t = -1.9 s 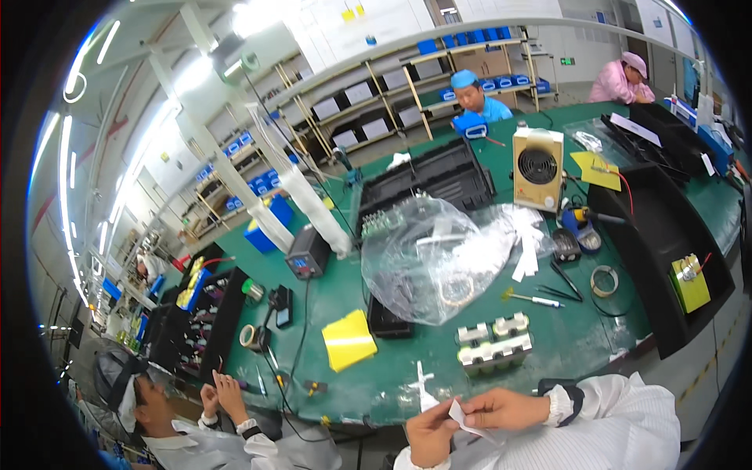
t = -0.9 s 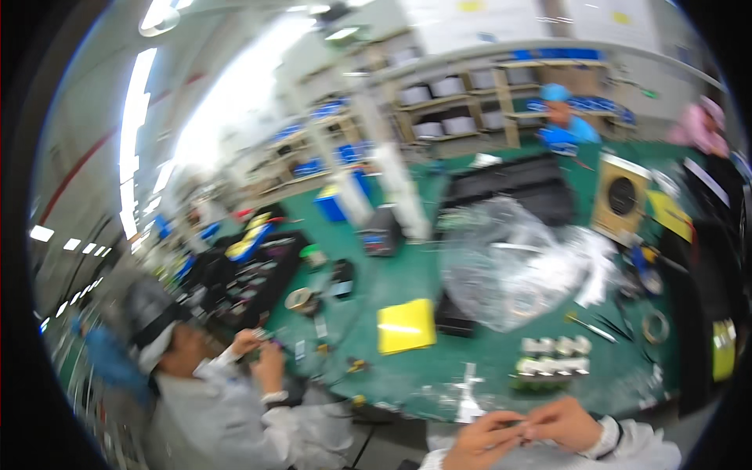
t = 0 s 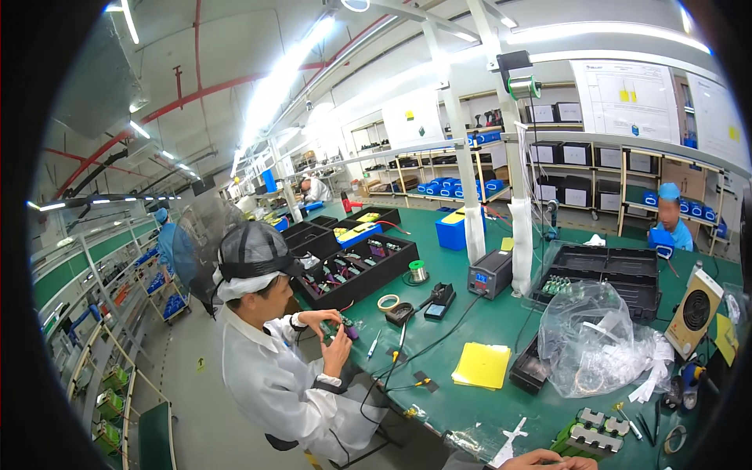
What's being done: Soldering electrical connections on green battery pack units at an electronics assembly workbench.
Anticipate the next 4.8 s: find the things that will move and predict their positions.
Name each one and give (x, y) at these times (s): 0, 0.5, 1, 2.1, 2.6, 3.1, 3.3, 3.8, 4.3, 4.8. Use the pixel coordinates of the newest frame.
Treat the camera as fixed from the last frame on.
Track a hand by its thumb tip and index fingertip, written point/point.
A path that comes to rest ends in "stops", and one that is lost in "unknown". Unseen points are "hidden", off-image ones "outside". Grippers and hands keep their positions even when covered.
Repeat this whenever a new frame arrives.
white backing paper strip: hidden hidden (552, 465) (680, 402) (645, 412) (642, 391) (641, 391) (643, 389) (637, 389) (643, 382)
left hand: outside/(564, 468) outside/(568, 465) outside/(553, 461) (453, 421)/(456, 422) (455, 431)/(457, 425) (454, 436)/(454, 430) (463, 451)/(456, 435) (445, 435)/(450, 429) (454, 437)/(456, 433) (476, 431)/(476, 423)
right hand: outside/(554, 469) (565, 468)/(560, 467) (556, 465)/(552, 468) (670, 411)/(674, 397) (643, 401)/(649, 405) (648, 386)/(651, 394) (655, 383)/(658, 383) (629, 403)/(643, 394) (620, 405)/(639, 397) (633, 397)/(652, 381)

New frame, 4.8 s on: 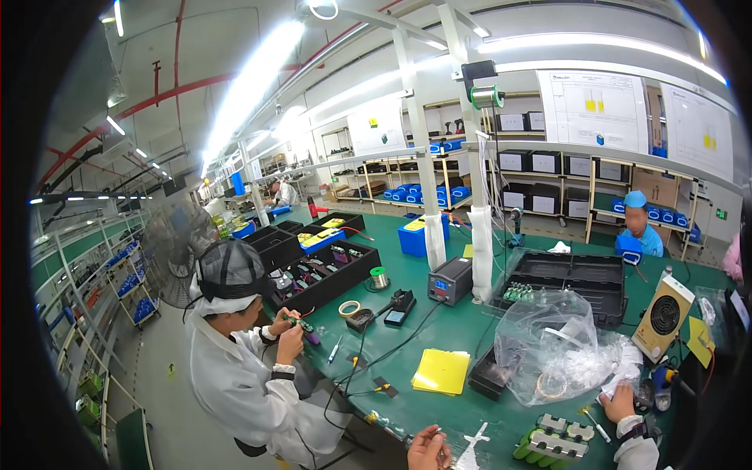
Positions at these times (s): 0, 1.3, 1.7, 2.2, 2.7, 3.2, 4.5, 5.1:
dark green adhesive insulation strip: hidden (531, 469) outside (536, 464) (539, 458) (542, 454) (556, 451) hidden
left hand: (436, 435)/(436, 428) (489, 468)/(486, 450) outside/(498, 465) (501, 456)/(499, 449) (502, 448)/(499, 448) (507, 443)/(503, 443) (523, 441)/(523, 438) (528, 437)/(527, 437)
right hand: (602, 400)/(621, 384) outside outside outside/(568, 469) (570, 467)/(570, 466) (574, 466)/(573, 464) (585, 460)/(585, 460) (582, 457)/(582, 452)

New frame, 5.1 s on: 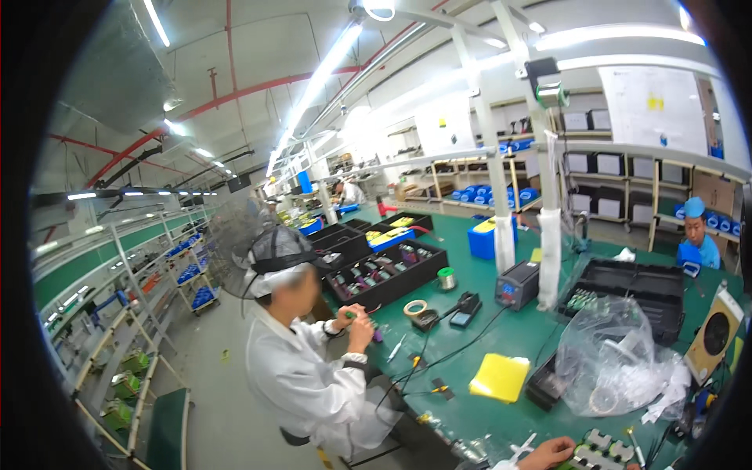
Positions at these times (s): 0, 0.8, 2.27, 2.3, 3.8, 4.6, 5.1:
green battery pack: (602, 452) (598, 461) (599, 462) (599, 461) outside stops
left hand: (570, 453)/(570, 453) (571, 453)/(570, 452) outside/(569, 452) outside/(569, 453) (530, 461)/(534, 456) outside/(554, 450) outside/(549, 457)
right hand: outside outside outside outside outside outside/(609, 464) outside/(610, 458)

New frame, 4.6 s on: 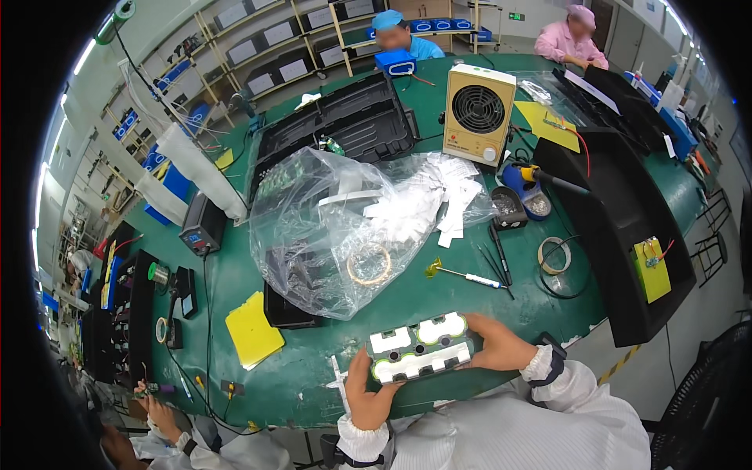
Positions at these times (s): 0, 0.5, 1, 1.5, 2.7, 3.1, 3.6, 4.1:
solder wire: hidden hidden hidden hidden hidden (264, 294) (277, 266) (267, 327)
left hand: (400, 382)/(373, 350) (391, 379)/(375, 362) (411, 415)/(381, 391) (412, 387)/(392, 368) (412, 364)/(398, 376) (265, 299)/(267, 288) (270, 281)/(274, 275) (265, 343)/(264, 337)
right hand: (459, 366)/(451, 315) (459, 366)/(445, 311) (444, 411)/(445, 392) (451, 369)/(432, 318) (474, 319)/(488, 327) (510, 318)/(514, 326) (508, 317)/(512, 317) (548, 295)/(544, 300)

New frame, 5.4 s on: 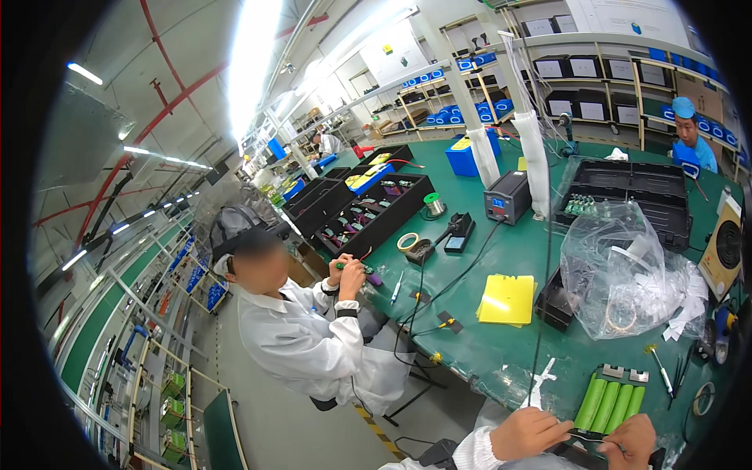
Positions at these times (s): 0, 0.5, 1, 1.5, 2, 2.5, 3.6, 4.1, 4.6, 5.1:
solder wire: (532, 388) (563, 392) (593, 395) (553, 361) (558, 342) (565, 338) (568, 341) (571, 342) stops
soldering iron: hidden hidden hidden (708, 389) (702, 399) (666, 412) (654, 420) stops
left hand: (563, 439)/(570, 425) (576, 416)/(583, 412) (570, 396)/(576, 392) (577, 395)/(580, 392) (590, 379)/(592, 376) (596, 374)/(599, 371) (600, 375)/(602, 372) stops
right hand: (605, 444)/(609, 443) (618, 428)/(629, 421) unknown

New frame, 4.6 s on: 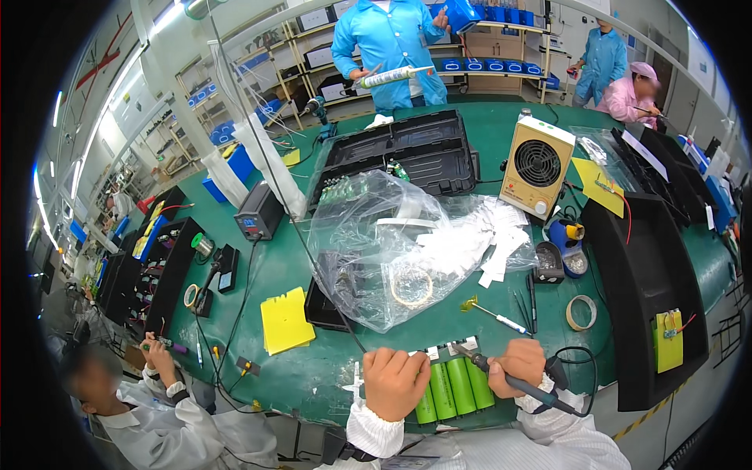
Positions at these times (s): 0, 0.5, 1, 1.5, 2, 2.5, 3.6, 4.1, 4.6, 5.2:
solder wire: (361, 347) (364, 345) (366, 343) (368, 341) (331, 361) (323, 367) (335, 358) (339, 357) (343, 355) (349, 353)
right hand: (495, 364)/(497, 366) (493, 366)/(493, 368) (494, 365)/(494, 367) (494, 365)/(494, 367) (493, 367)/(493, 369) (497, 365)/(498, 368) (478, 366)/(477, 366) stops

